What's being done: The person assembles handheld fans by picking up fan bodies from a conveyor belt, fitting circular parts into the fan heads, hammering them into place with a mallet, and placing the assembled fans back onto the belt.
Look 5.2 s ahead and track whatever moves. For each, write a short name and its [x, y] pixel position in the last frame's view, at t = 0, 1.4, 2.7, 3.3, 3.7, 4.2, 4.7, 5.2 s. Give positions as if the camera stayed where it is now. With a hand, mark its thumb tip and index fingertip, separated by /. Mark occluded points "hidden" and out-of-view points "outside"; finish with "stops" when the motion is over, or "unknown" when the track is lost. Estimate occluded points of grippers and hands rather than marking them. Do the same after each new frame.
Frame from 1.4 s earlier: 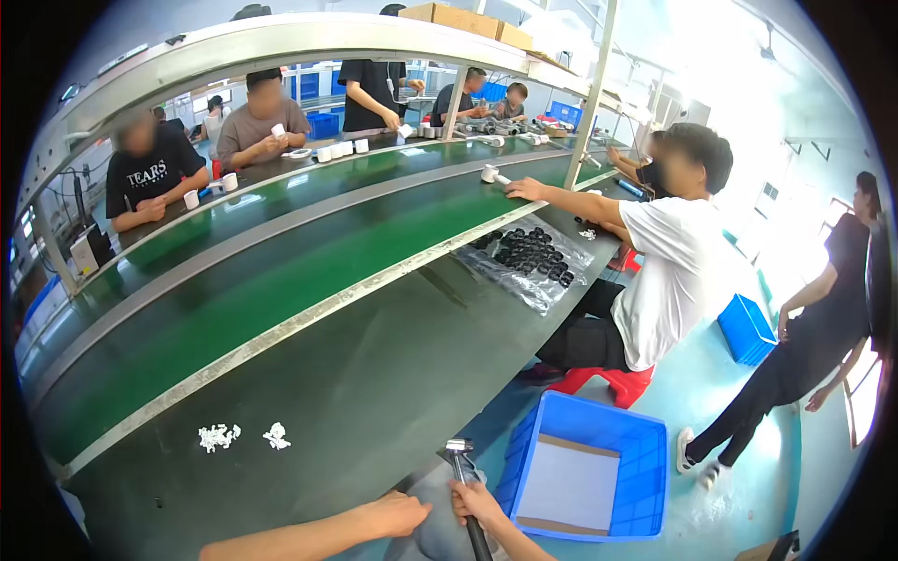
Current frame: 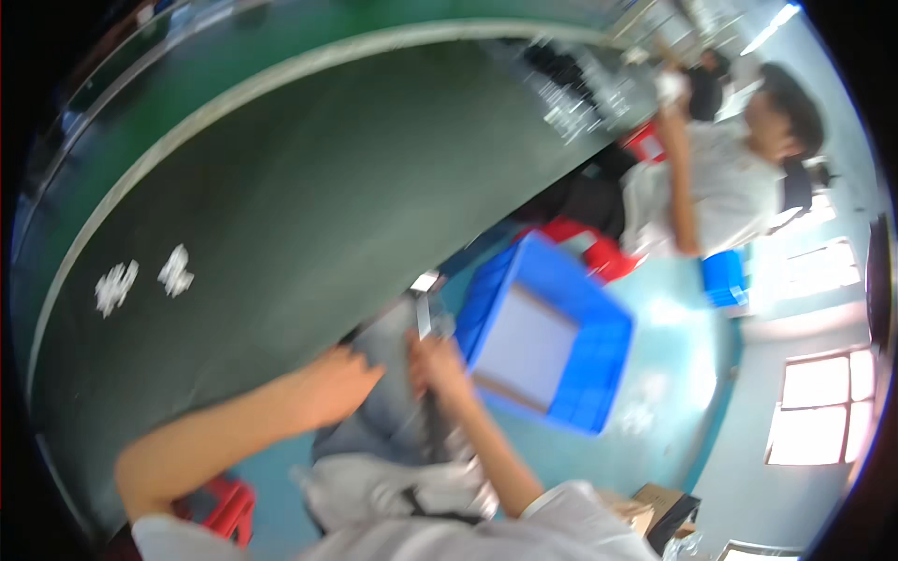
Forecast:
mallet with yellow and black tips: [425, 341] [400, 343] [421, 357] [417, 356] [432, 369] [442, 358] [454, 352] [430, 353]
left hand: [363, 397]/[370, 375] [350, 401]/[355, 374] [365, 393]/[362, 388] [238, 249]/[217, 226] [221, 228]/[201, 235] [194, 208]/[177, 240] [223, 250]/[192, 239] [185, 247]/[184, 236]
right hand: [410, 333]/[416, 360] [388, 356]/[396, 362] [402, 359]/[410, 380] [401, 358]/[405, 376] [414, 361]/[417, 381] [427, 353]/[426, 365] [438, 349]/[438, 364] [414, 355]/[412, 371]

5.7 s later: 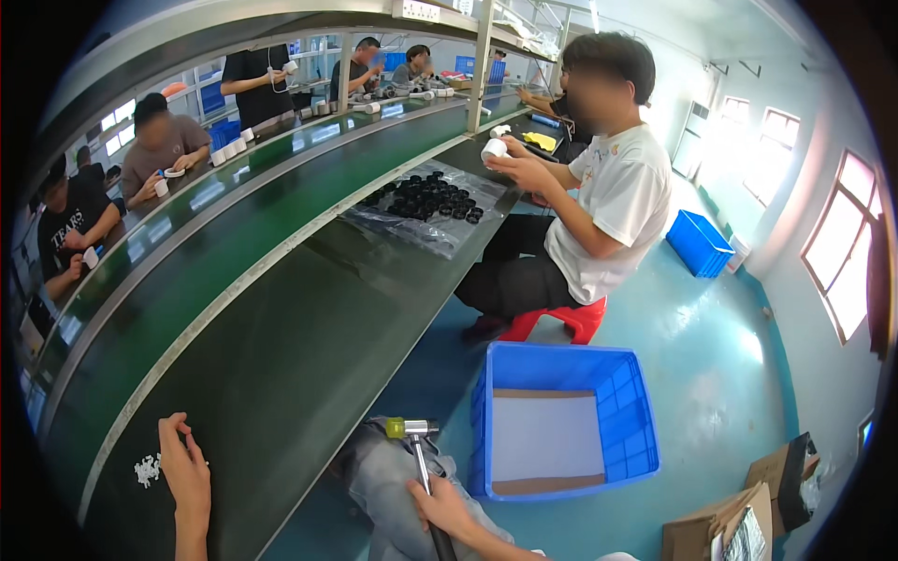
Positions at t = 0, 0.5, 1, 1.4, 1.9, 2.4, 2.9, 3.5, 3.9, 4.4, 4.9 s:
mallet with yellow and black tips: [425, 481] [421, 481] [423, 482] [424, 481] [426, 480] [430, 482] [448, 474] [432, 483] [428, 487] [429, 502] [432, 505]
left hand: [186, 438]/[180, 417] [192, 437]/[186, 438] [191, 433]/[189, 437] [191, 432]/[189, 437] [188, 431]/[184, 434] [190, 432]/[185, 436] [208, 419]/[201, 422] [185, 430]/[185, 434] [193, 427]/[190, 444] [212, 441]/[193, 437] [203, 436]/[194, 440]
right hand: [410, 482]/[419, 497] [406, 484]/[414, 497] [407, 483]/[413, 492] [410, 483]/[417, 494] [411, 481]/[419, 494] [415, 482]/[422, 497] [433, 472]/[439, 486] [415, 484]/[428, 502] [410, 487]/[420, 501] [415, 501]/[422, 514] [417, 507]/[424, 518]

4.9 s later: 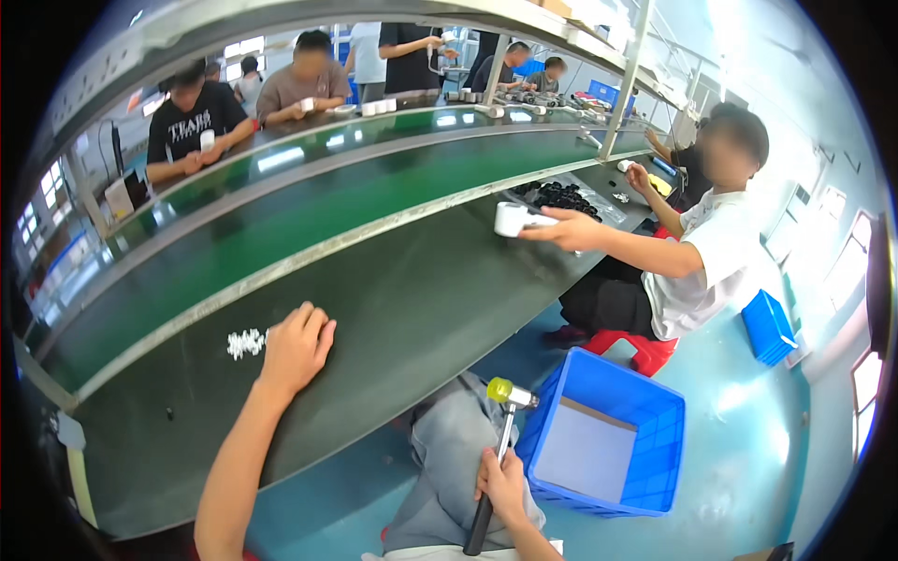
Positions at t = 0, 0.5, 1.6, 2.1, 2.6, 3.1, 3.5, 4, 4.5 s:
mallet with yellow and black tips: [501, 452] [501, 435] [561, 448] [602, 305] [555, 293] [557, 299] [552, 289] [562, 306] [538, 311]
white handheld fan: [523, 220] [498, 238] [432, 277] [419, 302] [411, 319] [417, 326] [420, 326] [422, 329] [411, 309]
left hand: [331, 326]/[321, 327] [512, 268]/[518, 248] [418, 309]/[419, 285] [399, 368]/[415, 319] [421, 368]/[427, 320] [431, 351]/[430, 319] [433, 348]/[435, 316] [433, 365]/[437, 329] [407, 363]/[418, 328]
right hand: [488, 450]/[488, 462] [492, 429]/[495, 443] [551, 450]/[556, 463] [594, 325]/[609, 322] [538, 308]/[586, 317] [543, 315]/[585, 325] [537, 303]/[575, 322] [547, 325]/[585, 342] [535, 326]/[563, 332]

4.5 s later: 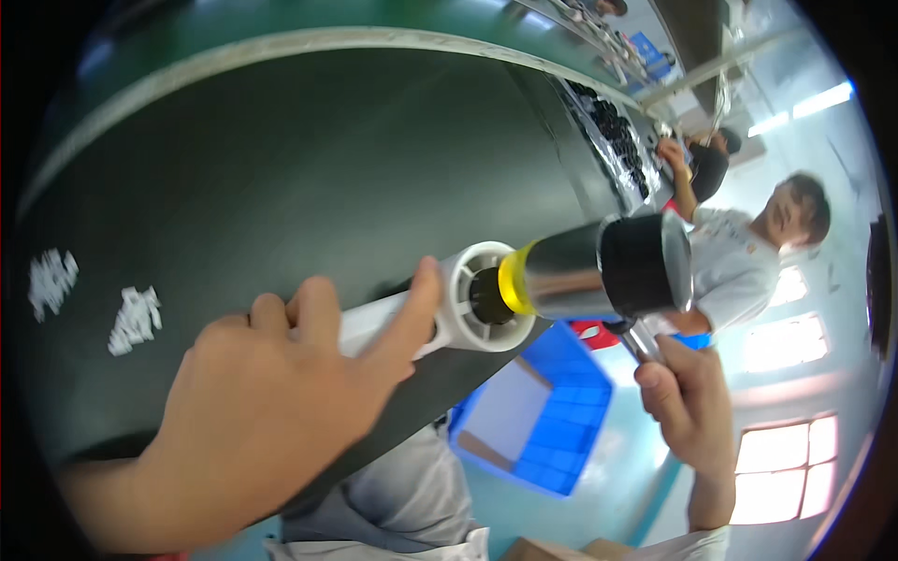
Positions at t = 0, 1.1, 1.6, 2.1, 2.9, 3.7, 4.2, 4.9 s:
mallet with yellow and black tips: [634, 334] [544, 189] [563, 247] [676, 260] [520, 454] [429, 474] [567, 458] [588, 291]
white handheld fan: [432, 309] [376, 257] [393, 244] [413, 262] [415, 531] outside [385, 374] [368, 315]
left hand: [358, 368]/[403, 294] [411, 179]/[449, 144] [351, 179]/[396, 177] [292, 267]/[334, 245] outside/[340, 524] outside [374, 428]/[316, 339] [384, 351]/[317, 301]
right hand: [630, 370]/[654, 389] [638, 269]/[625, 253] [622, 310]/[629, 335] [703, 312]/[677, 358] [543, 448]/[499, 492] [436, 469]/[426, 505] [566, 471]/[550, 498] [624, 335]/[660, 365]

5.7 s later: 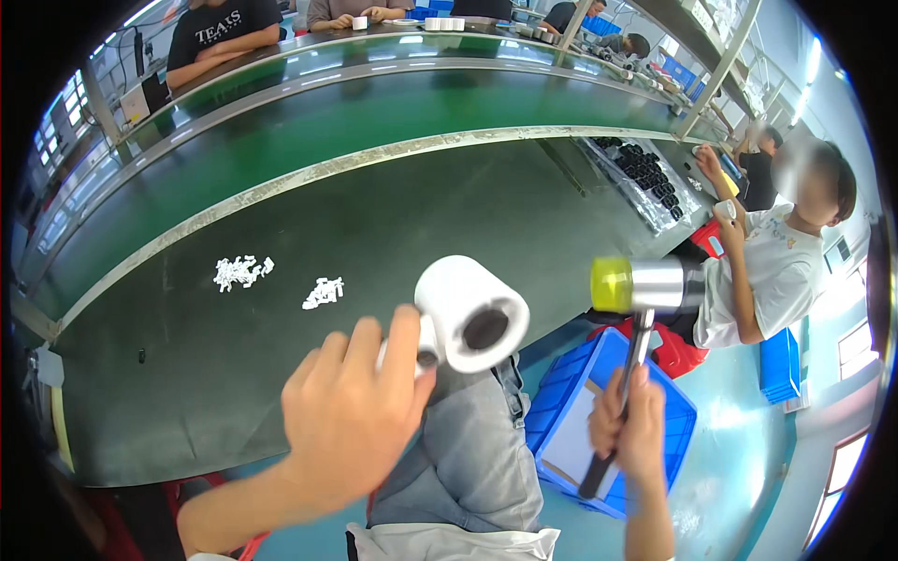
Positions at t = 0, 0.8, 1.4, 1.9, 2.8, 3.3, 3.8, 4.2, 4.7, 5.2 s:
mallet with yellow and black tips: [636, 358] [514, 453] [517, 444] [520, 440] [518, 437] [519, 428] [511, 433] [513, 441] stops
white handheld fan: [442, 330] [509, 393] hidden hidden hidden [514, 535] [175, 143] [184, 154] stops
left hand: [425, 370]/[405, 328] [525, 450]/[518, 419] outside/[677, 542] outside outside/[704, 544] [484, 451]/[428, 400] [185, 159]/[172, 153] [189, 160]/[175, 162] [188, 176]/[167, 169] [197, 173]/[176, 165]
right hand: [646, 362]/[619, 414] [520, 450]/[509, 483] [522, 442]/[521, 475] [523, 444]/[520, 478] [514, 448]/[513, 474] [516, 447]/[509, 469] [506, 443]/[504, 468] [507, 445]/[504, 471] [502, 446]/[502, 471] [500, 447]/[496, 476]

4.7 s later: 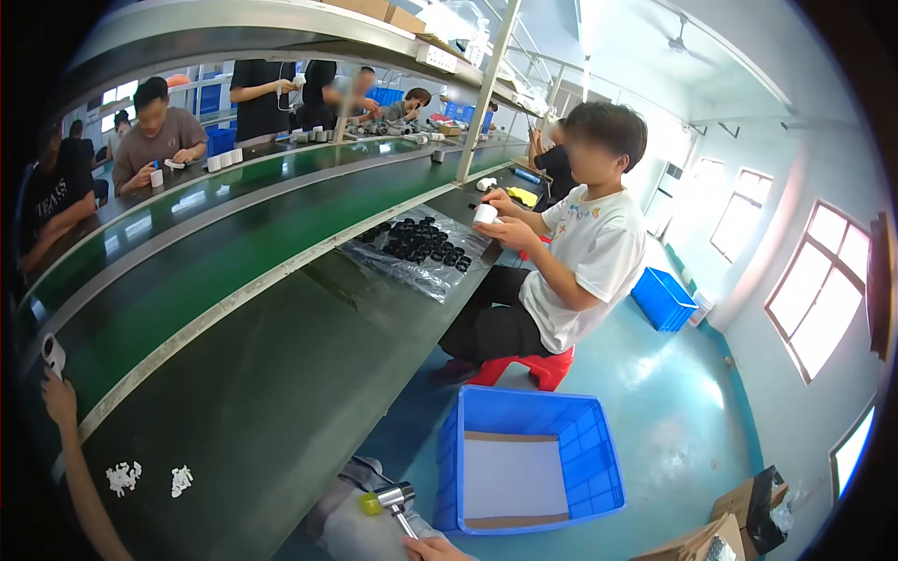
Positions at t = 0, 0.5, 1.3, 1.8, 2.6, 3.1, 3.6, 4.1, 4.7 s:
left hand: [62, 383]/[46, 378] [67, 383]/[51, 375] outside/[347, 559] outside/[336, 560] [280, 495]/[236, 441] [303, 484]/[267, 430] outside/[348, 544] outside/[363, 504] [383, 558]/[374, 545]
right hand: [407, 540]/[420, 559] [408, 541]/outside [410, 546]/outside [403, 554]/outside [403, 552]/outside [400, 558]/outside [397, 550]/outside [393, 556]/outside [399, 554]/outside

